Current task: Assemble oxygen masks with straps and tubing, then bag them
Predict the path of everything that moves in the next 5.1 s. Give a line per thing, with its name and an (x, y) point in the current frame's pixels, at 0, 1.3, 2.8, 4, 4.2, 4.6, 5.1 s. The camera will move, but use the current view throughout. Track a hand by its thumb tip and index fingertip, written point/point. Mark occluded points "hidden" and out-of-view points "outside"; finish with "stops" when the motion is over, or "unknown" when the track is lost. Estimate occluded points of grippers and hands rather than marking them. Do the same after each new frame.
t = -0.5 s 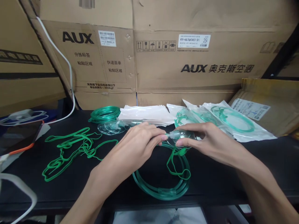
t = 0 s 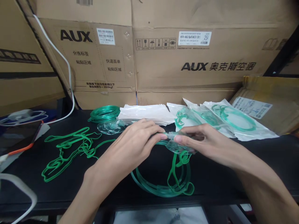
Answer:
clear oxygen mask with green strap: (180, 143) (181, 131) (177, 144) (179, 142) (178, 138) (179, 132) (177, 131)
left hand: (164, 136)/(164, 136) (162, 132)/(165, 139) (156, 134)/(163, 139) (157, 132)/(161, 137) (155, 132)/(161, 137) (162, 132)/(164, 141) (159, 132)/(162, 138)
right hand: (173, 142)/(181, 151) (174, 138)/(172, 122) (168, 140)/(179, 151) (171, 139)/(175, 143) (170, 138)/(172, 137) (174, 138)/(169, 127) (172, 138)/(167, 124)

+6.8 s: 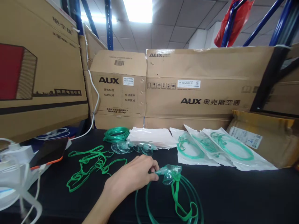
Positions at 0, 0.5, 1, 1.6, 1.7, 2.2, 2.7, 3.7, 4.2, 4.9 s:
clear oxygen mask with green strap: (171, 174) (177, 174) (173, 151) (180, 146) (182, 147) (191, 147) (196, 146) hidden hidden (192, 176)
coil of green tubing: (168, 202) (170, 208) (178, 187) (183, 176) (184, 177) (196, 186) (200, 187) hidden hidden (208, 208)
white and clear packaging pouch: (151, 136) (151, 136) (151, 136) (151, 136) (151, 136) (151, 136) (150, 135) (184, 159) (179, 160) (180, 162)
left hand: (157, 177)/(157, 175) (166, 180)/(162, 179) (164, 169)/(162, 160) (172, 165)/(169, 167) (173, 162)/(171, 168) (187, 150)/(178, 160) (175, 136)/(172, 132) (175, 160)/(172, 161) (179, 167)/(184, 166) (204, 190)/(213, 187)

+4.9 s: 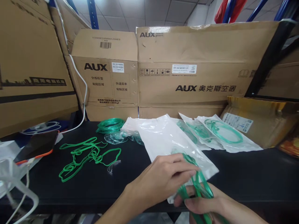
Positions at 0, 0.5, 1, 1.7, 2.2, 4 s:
clear oxygen mask with green strap: (183, 162) (174, 148) (166, 138) (174, 123) (181, 123) hidden
coil of green tubing: (196, 189) (181, 169) (170, 154) (175, 126) (181, 125) hidden
white and clear packaging pouch: (172, 149) (167, 152) (172, 152) (176, 129) (184, 128) (180, 127)
left hand: (193, 173)/(202, 170) (188, 169)/(196, 169) (218, 200)/(216, 202) (174, 125)/(174, 128) (177, 121)/(173, 118) unknown

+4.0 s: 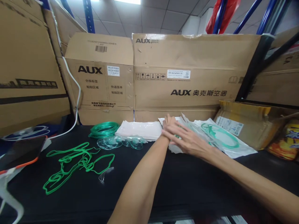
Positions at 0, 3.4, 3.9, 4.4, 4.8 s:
white and clear packaging pouch: (175, 132) (178, 139) stops
clear oxygen mask: (136, 143) (151, 165) (149, 175) (149, 175) (150, 169)

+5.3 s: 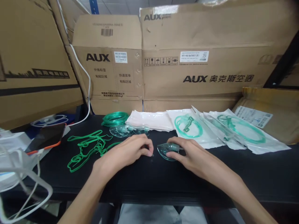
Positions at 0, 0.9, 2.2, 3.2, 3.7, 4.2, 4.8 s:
clear oxygen mask: (169, 151) (169, 145) (174, 141) (175, 136) (170, 130) (178, 137) (176, 136)
thin metal nose clip: (152, 155) (159, 136) (165, 132) (168, 125) (165, 125) (170, 125) (169, 125)
left hand: (151, 151)/(152, 156) (159, 141)/(154, 142) (165, 138)/(160, 150) (168, 124)/(164, 137) (165, 127)/(163, 135) (169, 130)/(174, 130) (168, 129)/(173, 128)
right hand: (169, 154)/(167, 143) (168, 146)/(165, 139) (166, 143)/(163, 131) (168, 135)/(168, 119) (171, 136)/(175, 124) (178, 127)/(176, 133) (176, 130)/(176, 128)

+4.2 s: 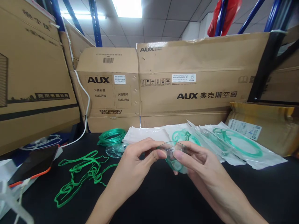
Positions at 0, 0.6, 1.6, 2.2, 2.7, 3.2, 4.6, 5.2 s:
clear oxygen mask: (176, 159) (174, 158) (170, 159) (170, 162) (172, 164) (170, 171) hidden (166, 185)
thin metal nose clip: (167, 146) (167, 145) (169, 146) (170, 155) (172, 161) (171, 176) hidden (158, 183)
green elastic strap: (107, 172) (107, 172) (107, 172) (107, 172) (107, 172) (107, 172) (107, 172) (122, 155)
left hand: (167, 152)/(172, 151) (166, 150)/(171, 148) (167, 147)/(171, 158) (164, 149)/(167, 161) (169, 163)/(169, 163) (174, 174)/(171, 179) (96, 180)/(101, 171) (97, 176)/(99, 169)
right hand: (174, 150)/(173, 155) (173, 151)/(173, 149) (178, 143)/(175, 155) (180, 148)/(174, 162) (180, 163)/(173, 165) (174, 173)/(173, 180) (139, 177)/(132, 180) (157, 150)/(145, 152)

